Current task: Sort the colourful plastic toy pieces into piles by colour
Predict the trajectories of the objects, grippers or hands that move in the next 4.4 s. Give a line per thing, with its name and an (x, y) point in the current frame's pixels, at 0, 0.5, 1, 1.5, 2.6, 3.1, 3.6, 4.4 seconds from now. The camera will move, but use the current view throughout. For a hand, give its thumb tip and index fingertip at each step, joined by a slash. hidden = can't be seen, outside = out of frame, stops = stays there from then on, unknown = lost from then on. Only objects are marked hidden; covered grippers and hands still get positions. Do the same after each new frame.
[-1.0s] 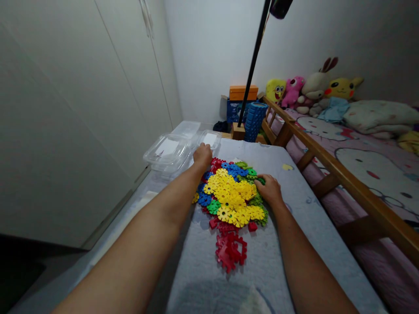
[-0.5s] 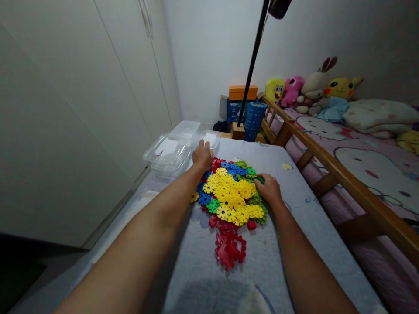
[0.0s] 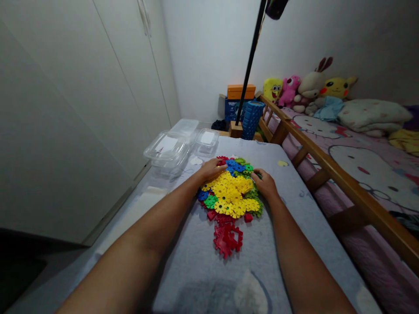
left hand: (227, 167)/(224, 164) (237, 183)/(236, 170) (231, 237)/(227, 194) (235, 215)/(228, 182) (219, 181)/(214, 176) (222, 191)/(213, 174) (226, 201)/(217, 178) (225, 187)/(222, 173)
right hand: (252, 174)/(251, 172) (249, 174)/(251, 169) (243, 178)/(243, 171) (234, 185)/(233, 177) (240, 171)/(240, 178) (238, 163)/(237, 162) unknown

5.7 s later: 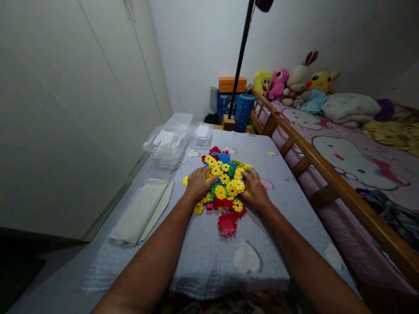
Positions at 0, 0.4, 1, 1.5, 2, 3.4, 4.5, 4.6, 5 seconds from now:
left hand: (215, 176)/(211, 169) (220, 183)/(217, 171) (214, 175)/(215, 172) (206, 172)/(202, 166) (211, 176)/(209, 165) (211, 184)/(211, 177) (224, 170)/(212, 159) (231, 173)/(219, 161) (234, 175)/(235, 169)
right hand: (240, 190)/(239, 173) (233, 173)/(235, 164) (224, 148)/(227, 149) (212, 158)/(216, 151) (222, 180)/(215, 176) (228, 196)/(231, 173) (236, 186)/(240, 168) (236, 187)/(240, 169) (240, 187)/(242, 170)

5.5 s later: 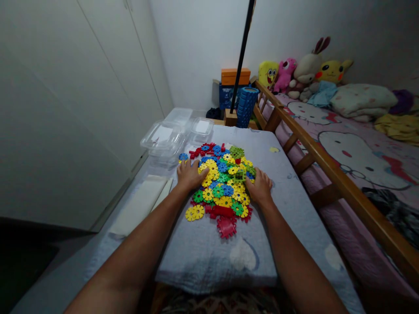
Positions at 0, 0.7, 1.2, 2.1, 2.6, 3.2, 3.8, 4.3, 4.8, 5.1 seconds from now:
pile of colourful plastic toy pieces: (221, 182) (223, 186) (220, 187) (221, 183) (220, 181) (219, 174) (219, 174) (218, 174) (221, 175) (221, 175)
left hand: (207, 170)/(200, 162) (223, 178)/(222, 159) (213, 179)/(212, 163) (216, 190)/(211, 176) (206, 226)/(203, 183) (217, 209)/(213, 178) (218, 191)/(219, 169) (224, 165)/(220, 155) (217, 160)/(211, 146) (209, 163)/(206, 151)
right hand: (247, 177)/(252, 168) (233, 179)/(235, 163) (233, 176)/(236, 161) (233, 183)/(234, 169) (238, 250)/(238, 201) (224, 207)/(229, 176) (220, 189)/(223, 169) (222, 162)/(227, 154) (234, 155)/(236, 148) (238, 152)/(237, 149)

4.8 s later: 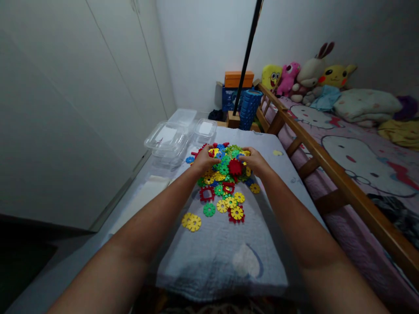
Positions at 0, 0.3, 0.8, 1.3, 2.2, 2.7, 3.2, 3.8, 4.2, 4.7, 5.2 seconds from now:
pile of colourful plastic toy pieces: (224, 177) (224, 177) (223, 176) (224, 179) (222, 184) (223, 184) (223, 184) (223, 184) (222, 185) (220, 186) (220, 188)
left hand: (220, 162)/(215, 147) (212, 165)/(209, 153) (212, 176)/(202, 163) (215, 178)/(205, 163) (206, 167)/(203, 160) (206, 166)/(201, 160) (206, 166)/(200, 160) (202, 163)/(199, 161) (203, 164)/(198, 159) (200, 163)/(197, 160) (195, 165)/(193, 158)

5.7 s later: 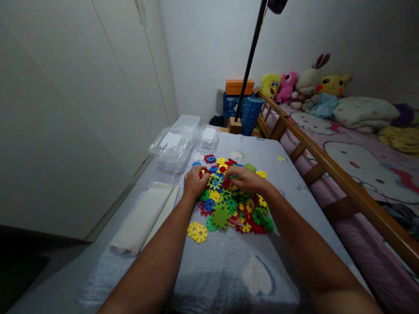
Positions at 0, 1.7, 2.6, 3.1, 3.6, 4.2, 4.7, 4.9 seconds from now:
pile of colourful plastic toy pieces: (229, 196) (230, 198) (226, 197) (225, 190) (224, 184) stops
left hand: (206, 174)/(208, 171) (226, 168)/(228, 168) (206, 249)/(205, 198) (225, 232)/(217, 193) (226, 210)/(218, 182) (209, 190)/(200, 176) (221, 197)/(212, 174) (218, 224)/(208, 183)

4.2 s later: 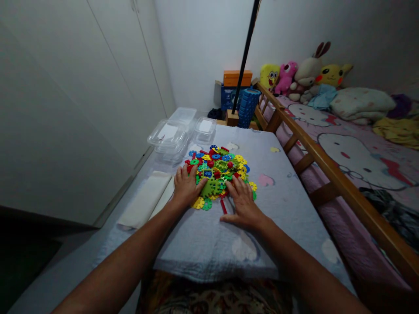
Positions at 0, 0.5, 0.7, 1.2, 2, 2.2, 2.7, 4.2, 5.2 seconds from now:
left hand: (205, 178)/(197, 166) (216, 184)/(207, 164) (213, 207)/(203, 171) (219, 202)/(206, 170) (206, 170)/(197, 159) (205, 162)/(196, 154) (212, 183)/(203, 161) (203, 153)/(201, 151) (196, 155)/(198, 157)
right hand: (221, 217)/(225, 182) (226, 190)/(226, 171) (231, 194)/(234, 172) (226, 193)/(236, 171) (226, 187)/(235, 168) (228, 186)/(236, 168) (232, 185)/(238, 167) (245, 181)/(242, 169) (251, 182)/(247, 172)

